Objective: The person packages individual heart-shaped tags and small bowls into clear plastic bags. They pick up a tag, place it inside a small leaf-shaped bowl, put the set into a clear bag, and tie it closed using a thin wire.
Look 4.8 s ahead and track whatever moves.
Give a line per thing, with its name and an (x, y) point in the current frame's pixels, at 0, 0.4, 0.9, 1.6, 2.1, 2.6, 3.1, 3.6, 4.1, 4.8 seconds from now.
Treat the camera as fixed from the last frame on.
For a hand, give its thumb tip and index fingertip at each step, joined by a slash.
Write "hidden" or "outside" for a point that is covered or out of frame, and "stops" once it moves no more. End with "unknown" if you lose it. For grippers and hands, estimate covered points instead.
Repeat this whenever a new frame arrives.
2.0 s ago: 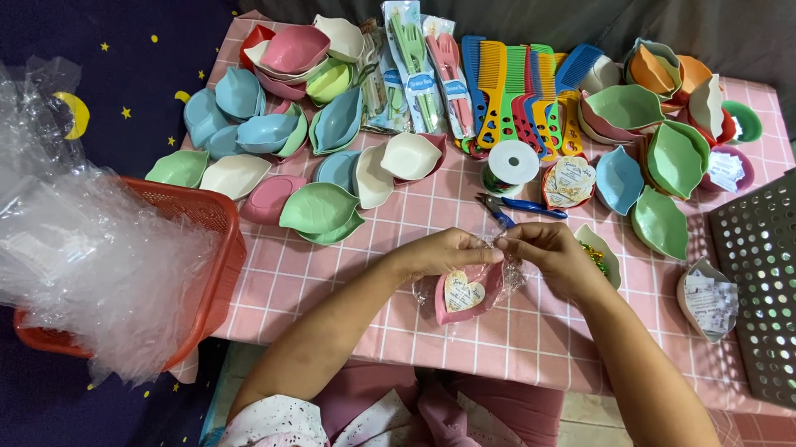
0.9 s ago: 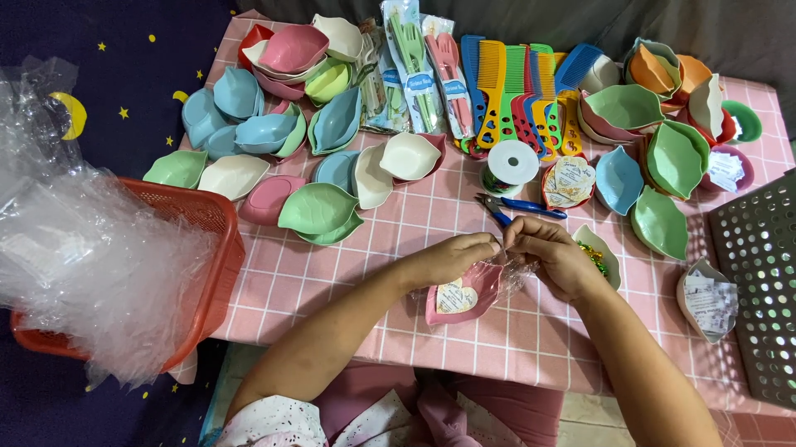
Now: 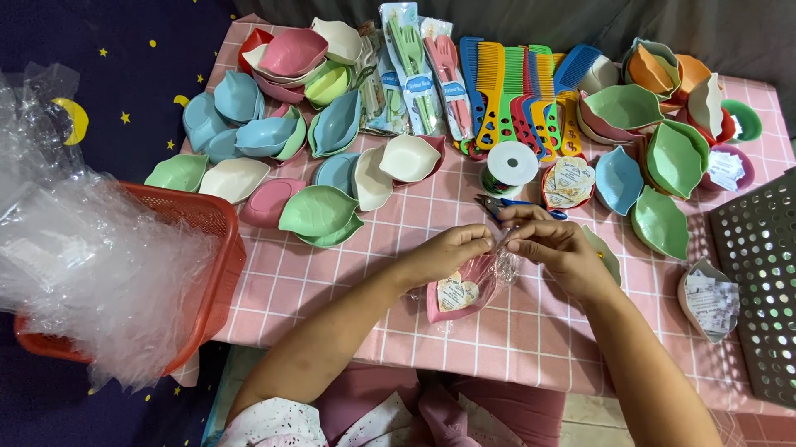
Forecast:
left hand: (493, 241)/(497, 252) (489, 238)/(496, 258) (490, 244)/(476, 263) (496, 255)/(486, 272) (517, 273)/(507, 277) (508, 277)/(505, 275) (499, 236)/(508, 273) (510, 249)/(516, 277) (508, 246)/(513, 275) (500, 249)/(507, 257)
right hand: (504, 248)/(501, 245) (504, 243)/(504, 240) (511, 242)/(508, 242) (512, 249)/(510, 257) (504, 251)/(507, 246) (507, 265)/(498, 249) (516, 261)/(514, 256) (517, 257)/(515, 254) (507, 255)/(507, 250) (513, 244)/(509, 240)

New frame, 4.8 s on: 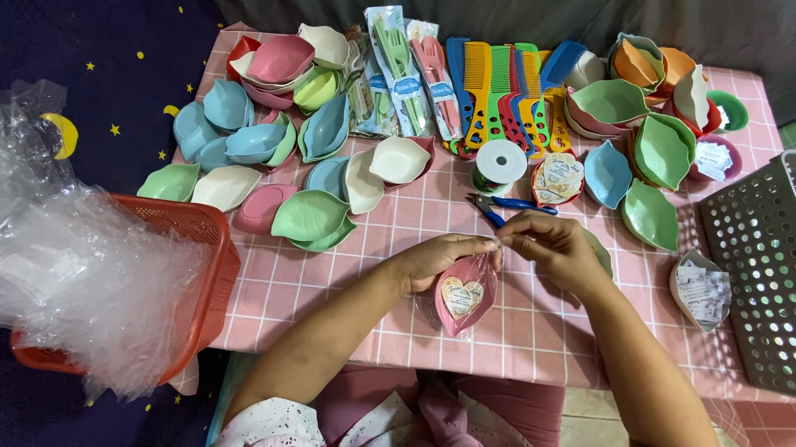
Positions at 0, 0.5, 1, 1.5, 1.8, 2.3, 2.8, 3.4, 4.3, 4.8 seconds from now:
pink leaf bowl with heart tag in clear bag: (464, 294) (460, 292) (461, 288) (463, 287) (464, 287) (469, 285) (464, 289) (484, 288) (501, 300) (500, 289)
green metallic twist tie: hidden hidden hidden hidden hidden (573, 231) (567, 231) (544, 238) (479, 259) (482, 247)
left hand: (492, 248)/(500, 255) (479, 245)/(486, 260) (470, 236)/(479, 247) (470, 237)/(480, 248) (471, 238)/(480, 249) (474, 239)/(485, 249) (473, 242)/(484, 244) (472, 245)/(479, 243) (484, 252)/(483, 254) (478, 248)/(483, 240)
right hand: (504, 242)/(500, 238) (593, 240)/(588, 234) (591, 239)/(587, 247) (586, 244)/(590, 255) (584, 244)/(586, 245) (584, 241)/(576, 232) (580, 239)/(576, 234) (557, 242)/(548, 238) (479, 273)/(479, 270) (482, 259)/(485, 250)

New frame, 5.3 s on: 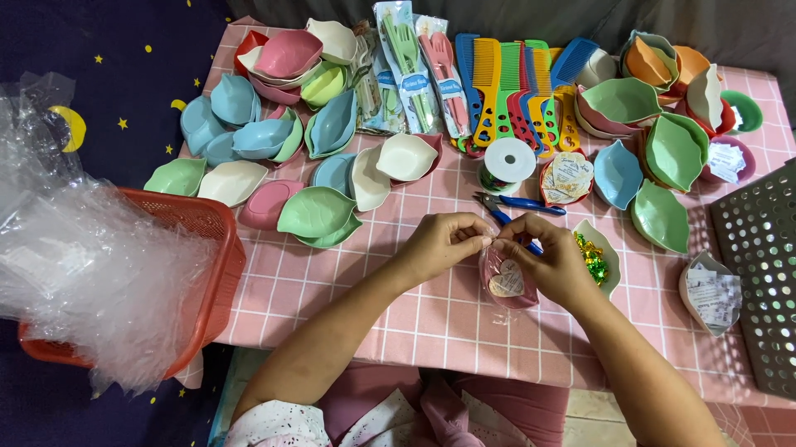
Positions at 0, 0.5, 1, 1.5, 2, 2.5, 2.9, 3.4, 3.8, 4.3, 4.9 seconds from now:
pink leaf bowl with heart tag in clear bag: (506, 278) (506, 283) (504, 280) (506, 278) (505, 275) (505, 275) (496, 283) (486, 275) (490, 275) (486, 284) (492, 280)
left hand: (489, 241)/(496, 235) (488, 244)/(497, 236) (489, 245)/(497, 234) (484, 242)/(491, 233) (486, 239)/(492, 230) (486, 239)/(495, 218) (492, 239)/(506, 223) (495, 227)/(494, 222) (493, 235)/(496, 224) (501, 235)/(502, 221) (496, 222)/(497, 216)
right hand: (493, 246)/(495, 243) (496, 248)/(497, 245) (497, 245)/(497, 244) (497, 242)/(501, 238) (496, 239)/(490, 237) (491, 240)/(486, 235) (496, 241)/(488, 240) (495, 235)/(490, 237) (493, 234)/(492, 224) stops

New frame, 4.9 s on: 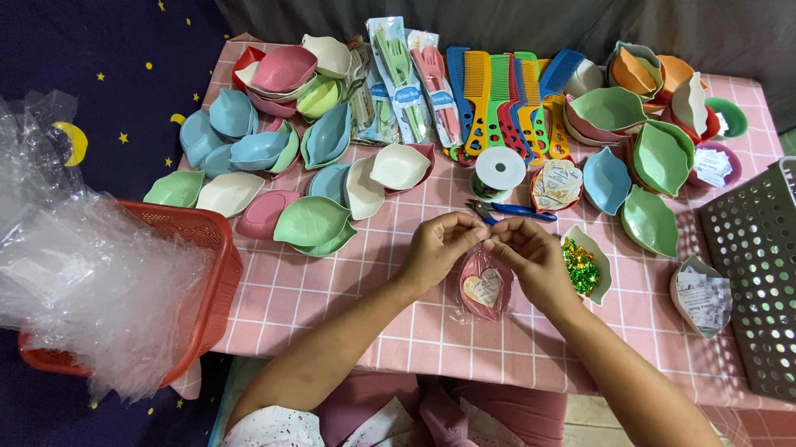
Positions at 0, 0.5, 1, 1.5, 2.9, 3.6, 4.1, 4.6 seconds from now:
pink leaf bowl with heart tag in clear bag: (484, 286) (483, 285) (473, 289) (474, 278) (463, 322) (451, 302) stops
green metallic twist tie: hidden hidden hidden (492, 232) (505, 286) (491, 260) (490, 256) (485, 252)
left hand: (487, 228)/(488, 222) (488, 233)/(491, 227) (490, 236)/(495, 230) (486, 240)/(489, 225) (502, 304)/(497, 290) (495, 277)/(488, 266) (494, 268)/(484, 260) (492, 262)/(482, 255)
right hand: (482, 245)/(489, 232) (482, 243)/(480, 240) (484, 247)/(479, 247) (501, 231)/(495, 229) (511, 233)/(507, 237) (493, 253)/(488, 247) (495, 247)/(497, 240) (498, 252)/(494, 246)

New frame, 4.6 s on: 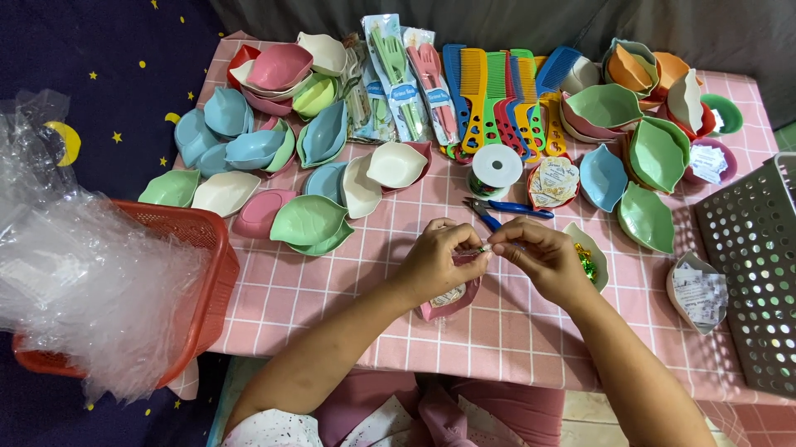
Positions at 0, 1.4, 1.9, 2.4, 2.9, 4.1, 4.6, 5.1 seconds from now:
pink leaf bowl with heart tag in clear bag: (449, 294) (459, 290) (457, 297) (456, 298) (454, 267) (542, 240) hidden hidden
green metallic twist tie: (481, 250) (483, 244) (489, 246) (491, 258) (468, 225) hidden hidden hidden
left hand: (489, 260)/(479, 253) (486, 253)/(482, 247) (491, 257)/(484, 252) (495, 266)/(485, 259) (474, 222)/(468, 230) (478, 249)/(486, 213) (451, 216)/(465, 215) (433, 203)/(446, 207)
right hand: (495, 250)/(491, 244) (497, 242)/(489, 222) (498, 240)/(495, 241) (495, 243)/(493, 231) (478, 258)/(477, 248) (610, 230)/(612, 220) unknown

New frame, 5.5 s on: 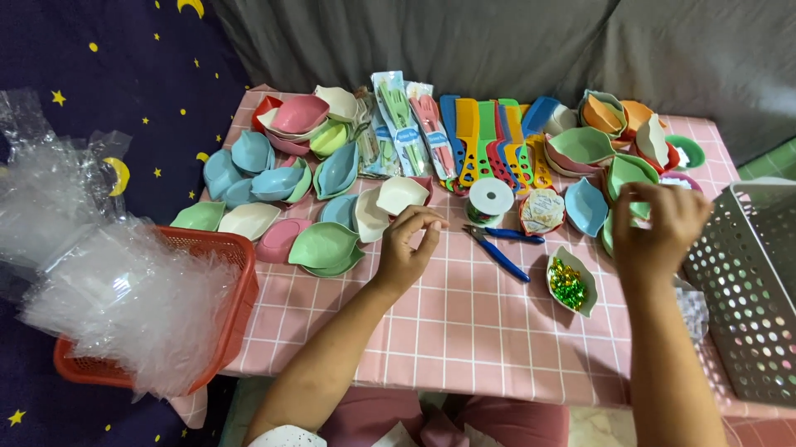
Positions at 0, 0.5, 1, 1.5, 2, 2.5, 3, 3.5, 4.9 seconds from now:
empty clear plastic bag: hidden hidden hidden hidden hidden hidden hidden (213, 258) (429, 198)
left hand: (436, 223)/(447, 225) (380, 265)/(367, 241) (207, 323)/(185, 320) (192, 320)/(169, 307) (147, 312)/(148, 297) (239, 313)/(215, 278) (216, 300)/(214, 265) (183, 321)/(201, 267) (382, 208)/(378, 203)
right hand: (629, 184)/(627, 190) (581, 202)/(583, 204) (573, 209)/(574, 213) (567, 211)/(570, 213) (562, 212)/(567, 215) (522, 233)/(537, 247) (268, 240)/(254, 232) (240, 241)/(237, 238) (494, 152)/(498, 143)

